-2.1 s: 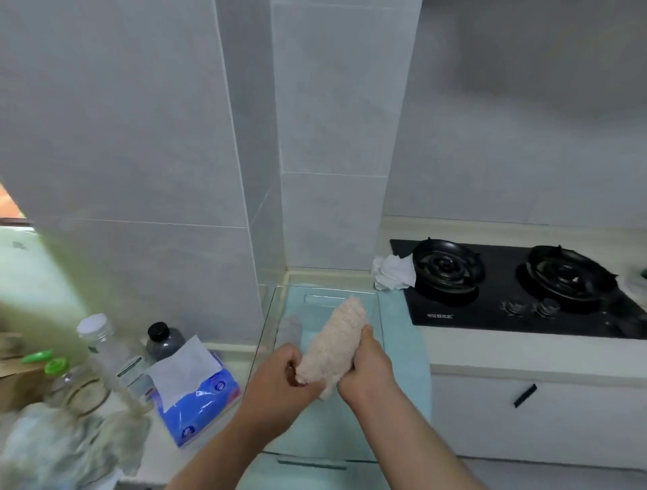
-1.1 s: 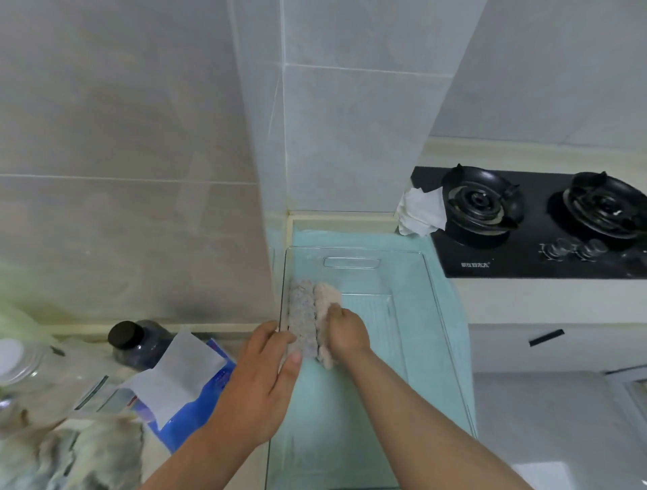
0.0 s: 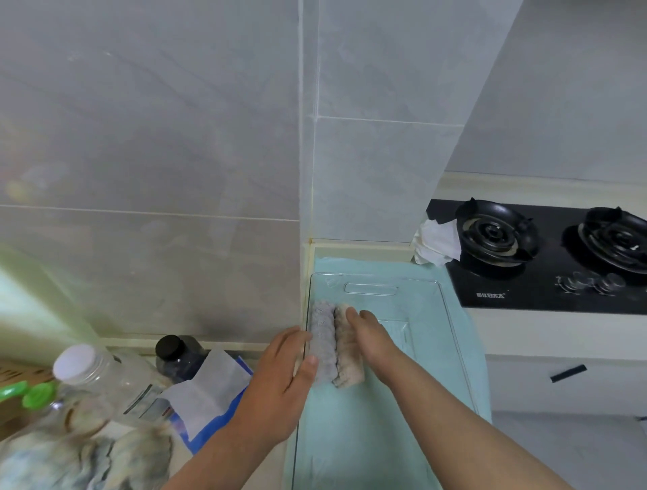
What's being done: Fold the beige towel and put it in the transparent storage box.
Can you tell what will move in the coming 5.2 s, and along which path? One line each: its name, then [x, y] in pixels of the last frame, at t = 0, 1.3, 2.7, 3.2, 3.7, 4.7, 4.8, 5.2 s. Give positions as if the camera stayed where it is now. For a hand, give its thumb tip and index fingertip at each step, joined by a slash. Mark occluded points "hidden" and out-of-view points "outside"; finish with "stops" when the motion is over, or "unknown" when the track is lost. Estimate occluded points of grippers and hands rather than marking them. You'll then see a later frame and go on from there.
beige towel: [348, 347] outside hidden hidden hidden hidden hidden hidden
right hand: [348, 303]/[353, 310] outside unknown

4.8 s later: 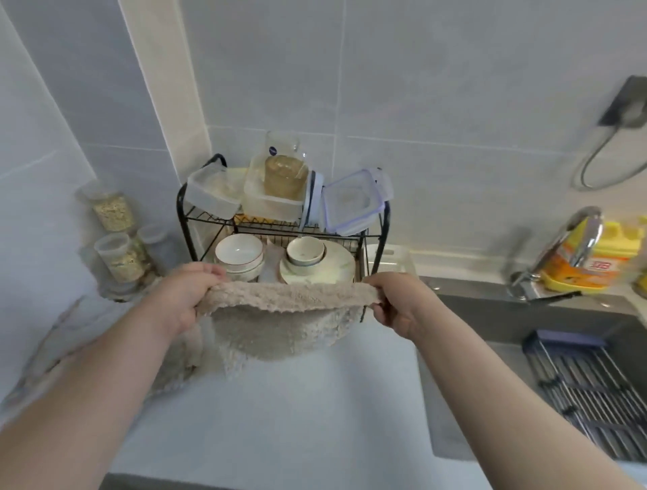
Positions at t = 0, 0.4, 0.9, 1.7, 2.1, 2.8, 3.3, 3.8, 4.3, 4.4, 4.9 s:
beige towel: [286, 316] [322, 374] [303, 413] [302, 386] [298, 396] [302, 415] [320, 395] [308, 371] [286, 373] [285, 372] [291, 370]
left hand: [227, 283]/[227, 275] [261, 369]/[266, 363] [268, 448]/[275, 389] [261, 327]/[267, 325] [236, 381]/[241, 379] [244, 437]/[234, 445] [284, 415]/[285, 364] [271, 395]/[269, 363] [267, 398]/[268, 361] [260, 390]/[266, 362] [277, 395]/[272, 356]
right hand: [364, 285]/[362, 284] [396, 394]/[396, 392] [336, 442]/[342, 390] [364, 336]/[360, 328] [362, 386]/[359, 386] [366, 438]/[366, 440] [373, 389]/[376, 388] [338, 358]/[339, 342] [286, 359]/[289, 355] [303, 354]/[298, 351] [314, 389]/[325, 395]

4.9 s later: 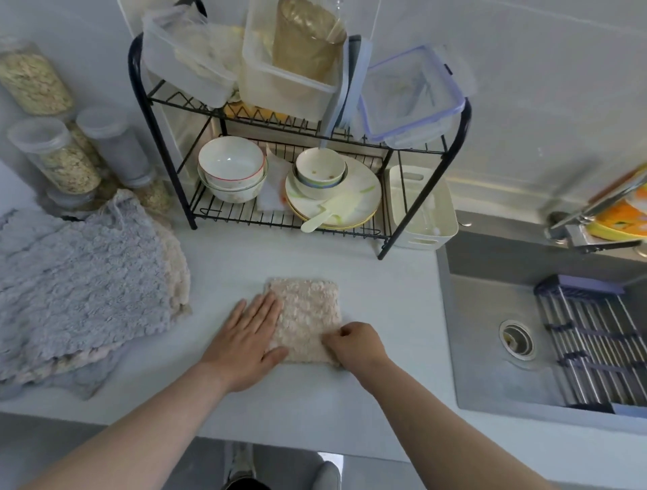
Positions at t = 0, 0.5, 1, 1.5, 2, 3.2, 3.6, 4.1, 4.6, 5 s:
beige towel: [302, 319] [344, 324] [328, 279] [278, 215] [301, 208] hidden hidden hidden outside outside
left hand: [285, 347]/[276, 299] [328, 334]/[328, 301] [305, 262]/[306, 239] [212, 199]/[243, 179] [271, 201]/[276, 152] unknown
right hand: [328, 338]/[342, 347] [391, 289]/[381, 267] [372, 304]/[354, 251] [318, 236]/[292, 191] [333, 224]/[356, 187] unknown

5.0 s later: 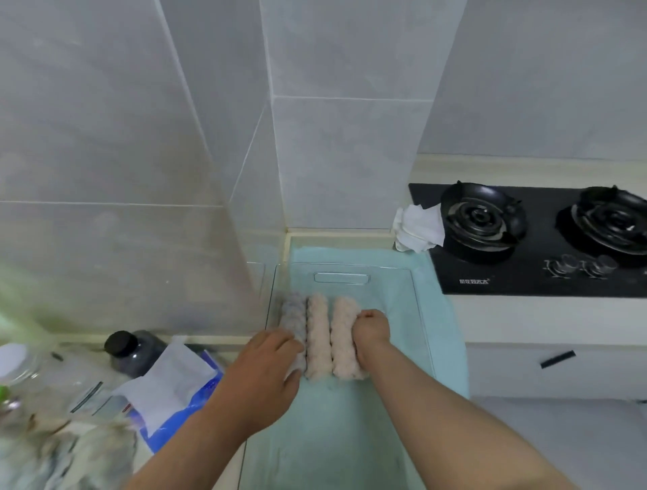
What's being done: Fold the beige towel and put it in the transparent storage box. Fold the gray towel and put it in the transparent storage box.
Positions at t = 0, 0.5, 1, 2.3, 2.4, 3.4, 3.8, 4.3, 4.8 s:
beige towel: [346, 338] [334, 333] [329, 332] [370, 355] [370, 355] hidden hidden hidden hidden
left hand: [298, 371]/[302, 357] [302, 357]/[301, 345] [294, 356]/[299, 319] [268, 375]/[259, 339] [234, 429]/[226, 391] unknown
right hand: [361, 327]/[353, 318] [333, 323]/[328, 315] [318, 335]/[320, 306] [365, 333]/[371, 295] [374, 350]/[368, 304] unknown

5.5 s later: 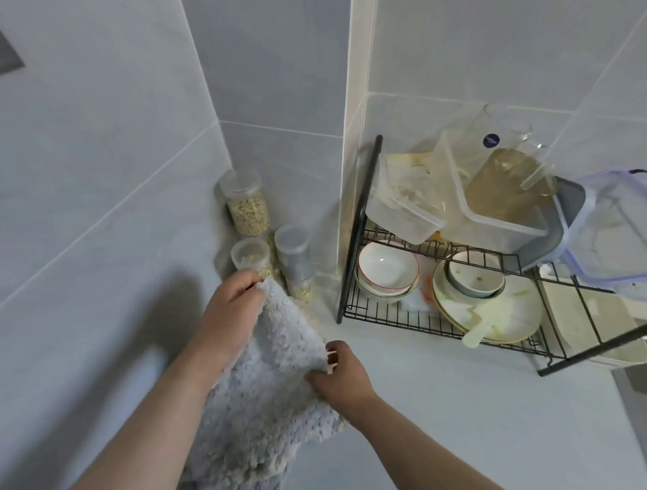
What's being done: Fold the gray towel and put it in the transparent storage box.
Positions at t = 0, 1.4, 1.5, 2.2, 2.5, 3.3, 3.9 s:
gray towel: [268, 389] [476, 477] [476, 478] [463, 470] [471, 470] outside outside
left hand: [264, 291]/[262, 297] outside outside [416, 366]/[411, 361] [420, 371]/[422, 369] outside outside/[502, 465]
right hand: [306, 373]/[316, 352] outside outside [566, 416]/[555, 399] [577, 407]/[576, 412] outside outside

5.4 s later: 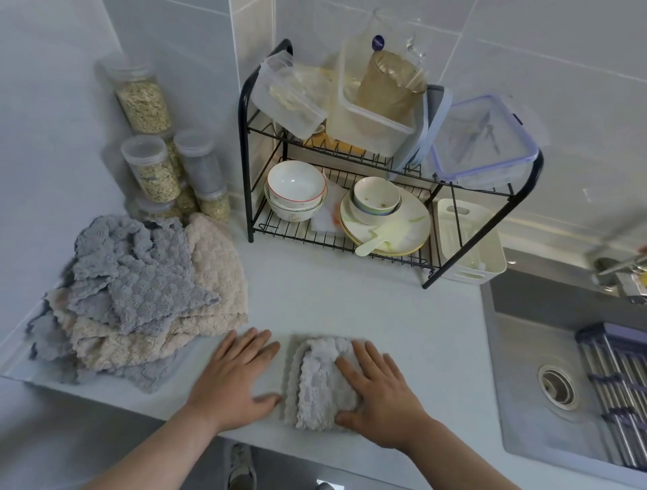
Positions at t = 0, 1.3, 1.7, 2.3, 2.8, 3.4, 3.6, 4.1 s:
gray towel: [323, 382] [378, 340] [369, 328] [457, 311] outside hidden hidden hidden
left hand: [278, 398]/[276, 348] [366, 341]/[353, 310] [331, 279]/[347, 301] [421, 298]/[430, 241] outside unknown
right hand: [334, 413]/[338, 350] [410, 364]/[402, 330] [423, 322]/[414, 326] [491, 351]/[523, 318] outside unknown

